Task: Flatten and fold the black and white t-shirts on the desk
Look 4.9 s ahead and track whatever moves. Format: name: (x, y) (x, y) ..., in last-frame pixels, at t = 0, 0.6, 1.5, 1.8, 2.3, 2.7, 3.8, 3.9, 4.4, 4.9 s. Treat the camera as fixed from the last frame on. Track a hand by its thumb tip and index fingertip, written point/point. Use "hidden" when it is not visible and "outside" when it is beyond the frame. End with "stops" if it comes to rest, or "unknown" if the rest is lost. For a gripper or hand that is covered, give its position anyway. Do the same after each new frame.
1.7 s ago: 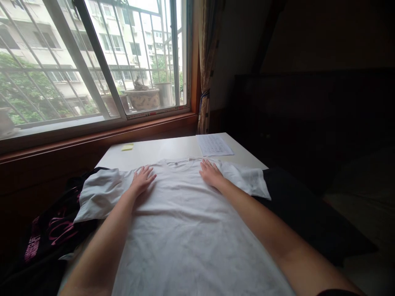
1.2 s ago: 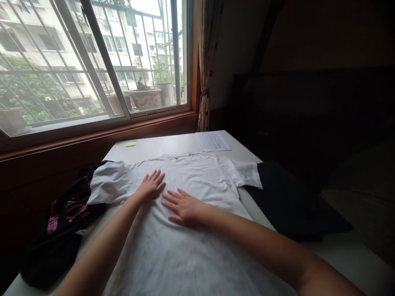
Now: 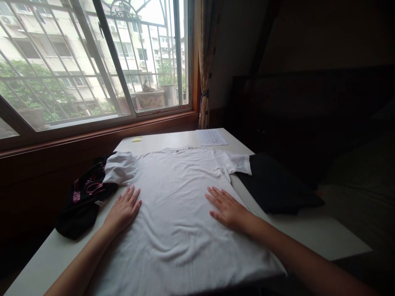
left hand: (139, 203)/(139, 191) (163, 226)/(168, 208) (132, 232)/(135, 213) (128, 232)/(131, 213) (128, 232)/(131, 213) (128, 232)/(131, 213) (149, 198)/(149, 190) (157, 188)/(156, 180) (158, 169)/(154, 163) (154, 167)/(150, 162)
right hand: (210, 214)/(205, 196) (220, 285)/(200, 253) (212, 183)/(214, 174) (222, 187)/(220, 179) (232, 183)/(231, 178) (240, 179)/(235, 174) (209, 176)/(211, 167) (209, 176)/(211, 167) (191, 171)/(195, 163) (191, 158)/(196, 153)

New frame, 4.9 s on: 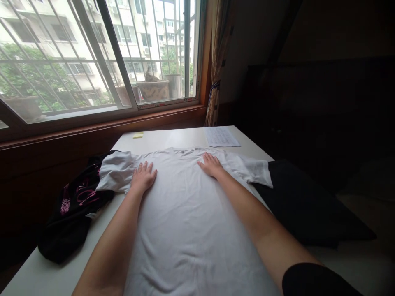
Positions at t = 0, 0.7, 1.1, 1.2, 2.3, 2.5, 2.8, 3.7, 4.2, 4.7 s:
right hand: (198, 162)/(203, 155) (212, 155)/(217, 150) (195, 160)/(197, 153) (204, 157)/(207, 152) (207, 169)/(207, 162) (208, 171)/(207, 163) (208, 172)/(207, 165) (196, 160)/(200, 154) (202, 157)/(207, 151) (218, 156)/(224, 151)

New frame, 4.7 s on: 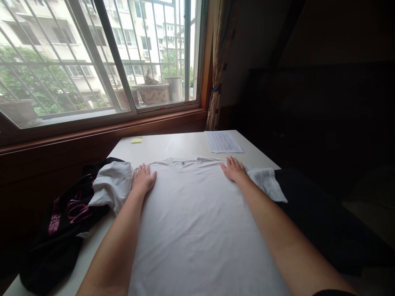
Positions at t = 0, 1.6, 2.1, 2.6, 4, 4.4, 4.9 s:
left hand: (155, 172)/(148, 166) (155, 172)/(152, 165) (154, 173)/(150, 166) (153, 174)/(150, 167) (208, 179)/(205, 174) (216, 174)/(212, 170) (206, 172)/(204, 166)
right hand: (221, 163)/(227, 158) (257, 170)/(261, 164) (268, 180)/(270, 178) (262, 166)/(256, 156) (236, 201)/(233, 195) (243, 207)/(238, 199) (236, 213)/(228, 209)

